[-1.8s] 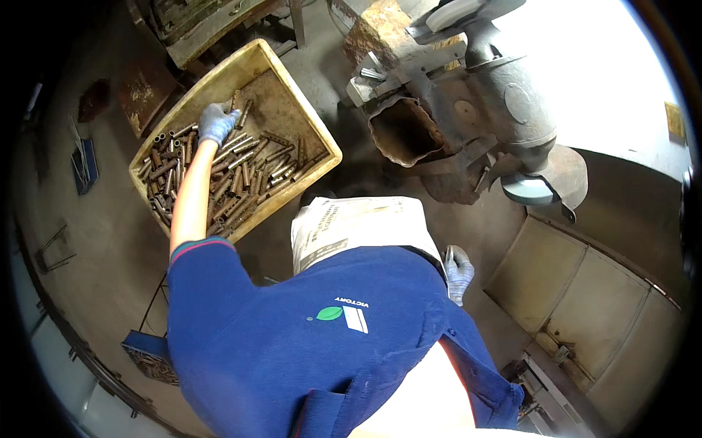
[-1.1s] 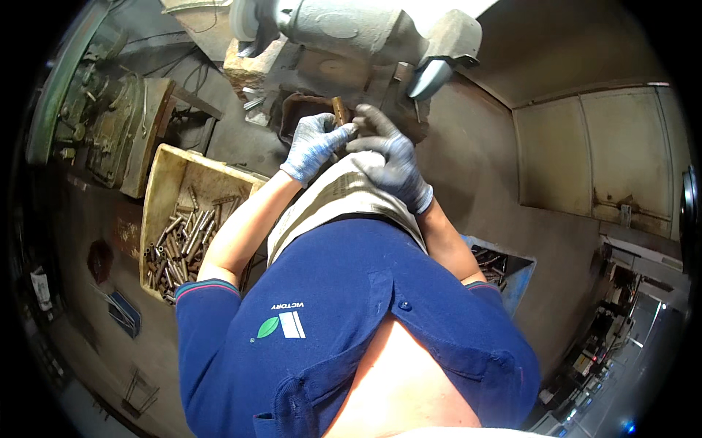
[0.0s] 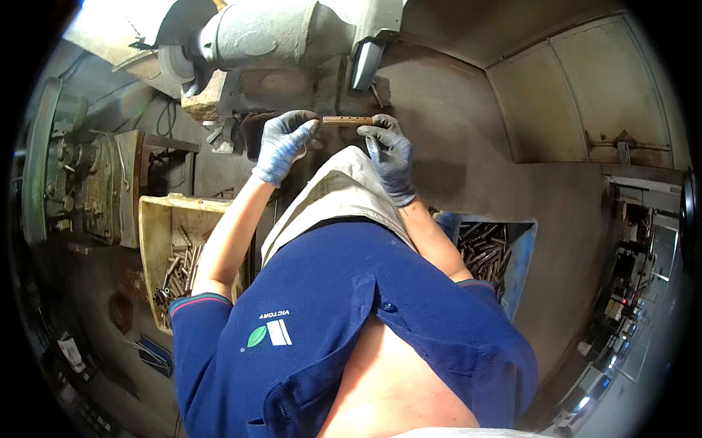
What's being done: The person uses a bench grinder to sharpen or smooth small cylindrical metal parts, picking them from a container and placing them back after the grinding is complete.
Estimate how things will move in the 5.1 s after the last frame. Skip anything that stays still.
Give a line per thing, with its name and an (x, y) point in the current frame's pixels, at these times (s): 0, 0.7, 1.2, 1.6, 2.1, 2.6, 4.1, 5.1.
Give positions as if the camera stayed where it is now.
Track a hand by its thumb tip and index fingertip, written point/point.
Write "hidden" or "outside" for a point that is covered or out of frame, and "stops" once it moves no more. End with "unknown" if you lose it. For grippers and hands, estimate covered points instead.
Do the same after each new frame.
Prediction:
small perforated metal tube: (347, 120) (365, 98) (345, 95) (368, 99) (340, 93) (350, 105) (339, 95) (349, 105)
left hand: (318, 125)/(320, 120) (347, 97)/(349, 96) (329, 95)/(330, 94) (346, 96)/(346, 97) (324, 92)/(326, 92) (321, 102)/(325, 102) (324, 96)/(326, 94) (327, 107)/(329, 101)
right hand: (362, 139)/(361, 131) (377, 116)/(379, 109) (363, 108)/(363, 105) (380, 107)/(377, 114) (361, 103)/(355, 102) (365, 139)/(371, 117) (359, 105)/(356, 102) (364, 128)/(367, 115)

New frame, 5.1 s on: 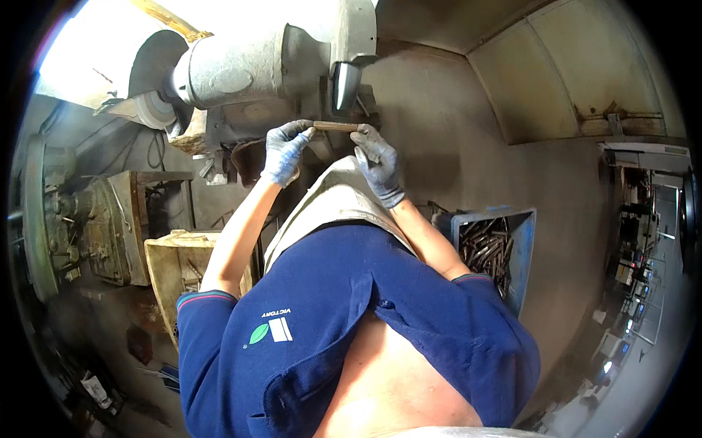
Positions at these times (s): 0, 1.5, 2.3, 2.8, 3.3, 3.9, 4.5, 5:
small perforated metal tube: (336, 126) (332, 113) (457, 202) (496, 248) (444, 227) (502, 251) hidden hidden
left hand: (313, 131)/(315, 124) (311, 116)/(312, 114) (353, 174)/(357, 167) (365, 190)/(369, 186) (447, 227)/(469, 219) (334, 176)/(334, 170) (227, 236)/(226, 227) (192, 268)/(191, 269)
right hand: (353, 148)/(354, 135) (350, 131)/(349, 124) (441, 234)/(461, 224) (471, 269)/(494, 266) (428, 254)/(450, 230) (492, 273)/(500, 271) (438, 182)/(440, 175) (401, 165)/(400, 159)

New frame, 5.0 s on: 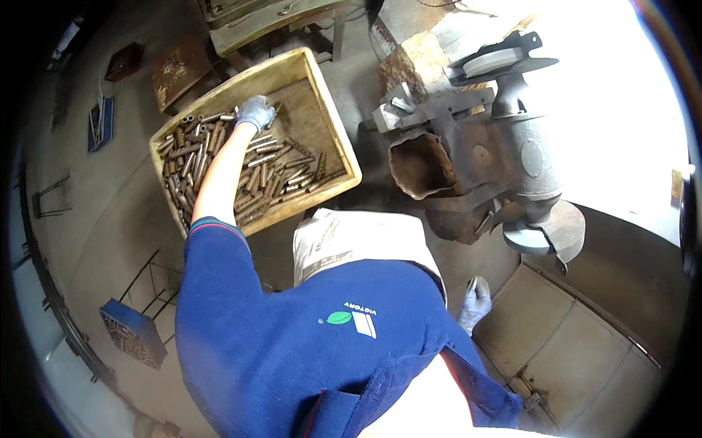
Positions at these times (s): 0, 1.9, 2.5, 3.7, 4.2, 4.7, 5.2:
small perforated metal tube: hidden (497, 253) (498, 240) (491, 212) (491, 225) (490, 209) (501, 238)
left hand: (273, 108)/(268, 106) (488, 234)/(489, 230) (489, 225)/(492, 223) (484, 199)/(485, 199) (486, 209)/(487, 209) (482, 194)/(483, 194) (490, 222)/(493, 219)
right hand: (472, 284)/(474, 281) (489, 273)/(496, 271) (490, 258)/(497, 256) (493, 232)/(489, 229) (494, 241)/(484, 246) (494, 229)/(485, 225) (487, 263)/(501, 258)

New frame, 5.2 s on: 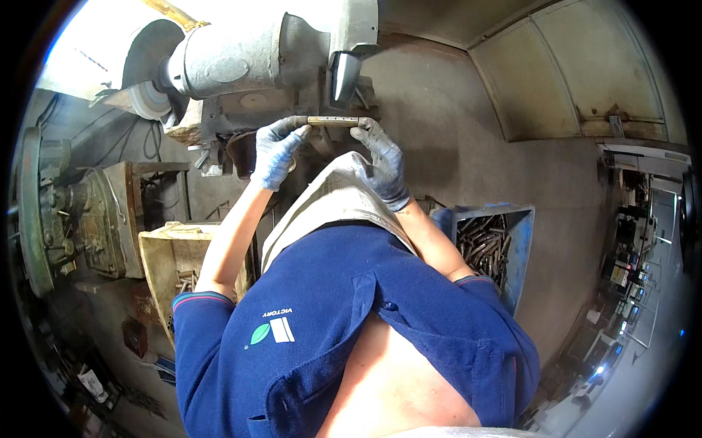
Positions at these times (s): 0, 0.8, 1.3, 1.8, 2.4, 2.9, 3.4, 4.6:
small perforated metal tube: (332, 120) (348, 107) (327, 105) (321, 131) (306, 126) (316, 122) (340, 108) (336, 105)
left hand: (307, 130)/(310, 121) (327, 106)/(331, 106) (310, 106)/(315, 105) (297, 116)/(302, 127) (285, 124)/(285, 127) (291, 127)/(292, 121) (320, 111)/(322, 109) (321, 104)/(323, 105)
right hand: (352, 151)/(354, 131) (367, 123)/(364, 115) (352, 113)/(345, 109) (343, 152)/(336, 138) (337, 133)/(325, 123) (333, 151)/(335, 131) (361, 124)/(358, 117) (357, 112)/(352, 117)

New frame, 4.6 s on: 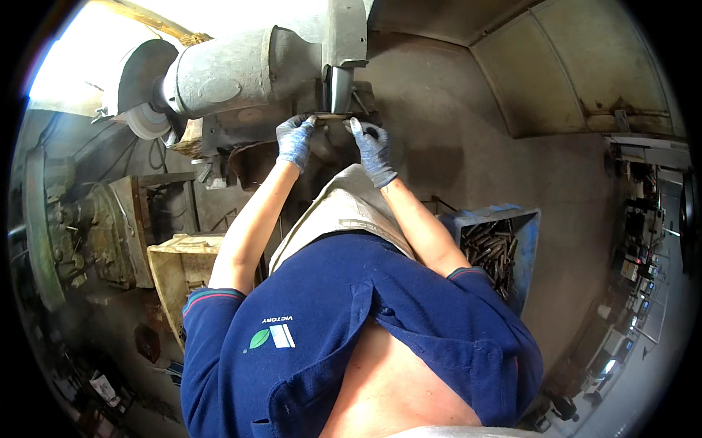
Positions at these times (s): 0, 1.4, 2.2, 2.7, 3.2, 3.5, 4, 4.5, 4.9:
small perforated metal tube: hidden hidden hidden hidden (238, 277) (218, 226) (322, 156) (341, 130) (351, 117)
left hand: (316, 117)/(318, 116) (314, 173)/(314, 175) (210, 294)/(203, 288) (217, 288)/(218, 286) (226, 279)/(222, 274) (207, 240)/(204, 231) (297, 164)/(296, 152) (317, 134)/(320, 129) (335, 119)/(338, 117)
right hand: (352, 123)/(347, 128) (494, 257)/(500, 255) (374, 178)/(373, 170) (379, 190)/(378, 182) (379, 188)/(377, 179) (330, 201)/(324, 186) (333, 178)/(333, 164) (359, 147)/(355, 139) (371, 130)/(369, 124)

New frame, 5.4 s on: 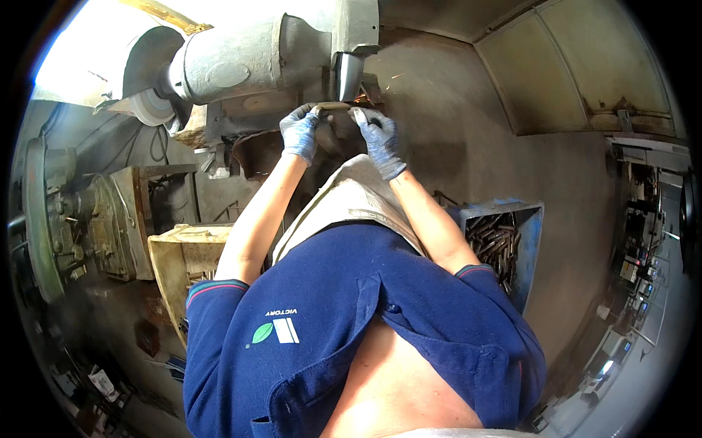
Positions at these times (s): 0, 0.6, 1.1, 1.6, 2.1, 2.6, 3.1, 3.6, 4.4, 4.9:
small perforated metal tube: (333, 105) (354, 105) (326, 104) (339, 128) (352, 110) (335, 104) (328, 121) (337, 139) (346, 128) (354, 108)
left hand: (319, 107)/(321, 104) (335, 105)/(337, 105) (308, 106)/(310, 104) (312, 140)/(313, 130) (334, 112)/(336, 112) (315, 104)/(318, 102) (303, 127)/(306, 122) (306, 150)/(307, 141) (320, 135)/(322, 128) (334, 111)/(338, 109)
right hand: (355, 114)/(354, 115) (372, 109)/(374, 126) (344, 112)/(341, 112) (356, 162)/(360, 141) (376, 118)/(369, 115) (359, 106)/(351, 111) (351, 145)/(350, 129) (360, 172)/(362, 152) (369, 158)/(371, 147) (372, 122)/(370, 116)

